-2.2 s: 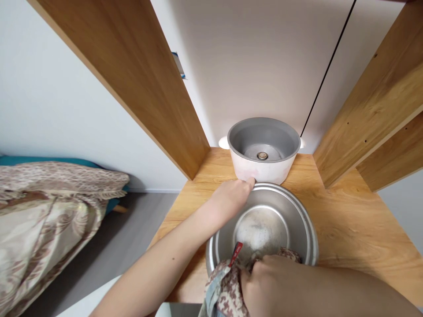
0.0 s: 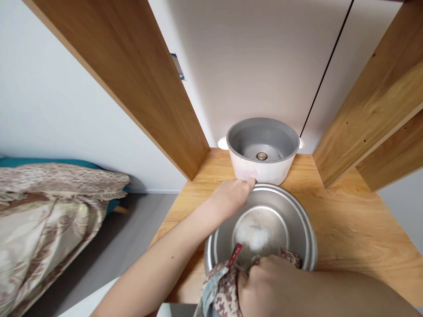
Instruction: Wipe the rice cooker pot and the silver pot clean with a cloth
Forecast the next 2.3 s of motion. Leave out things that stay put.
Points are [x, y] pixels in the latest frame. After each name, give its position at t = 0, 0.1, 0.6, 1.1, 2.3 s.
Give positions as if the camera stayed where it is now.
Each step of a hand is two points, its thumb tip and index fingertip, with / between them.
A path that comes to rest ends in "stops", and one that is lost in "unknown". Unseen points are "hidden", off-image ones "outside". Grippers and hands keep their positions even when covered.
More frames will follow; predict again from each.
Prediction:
right hand: [237, 309]/[243, 304] [238, 309]/[243, 304] outside/[242, 308] outside/[242, 313] [237, 313]/[245, 305]

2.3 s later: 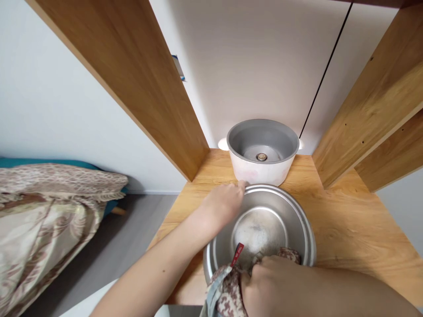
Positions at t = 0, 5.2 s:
right hand: [237, 315]/[245, 307] outside/[244, 315]

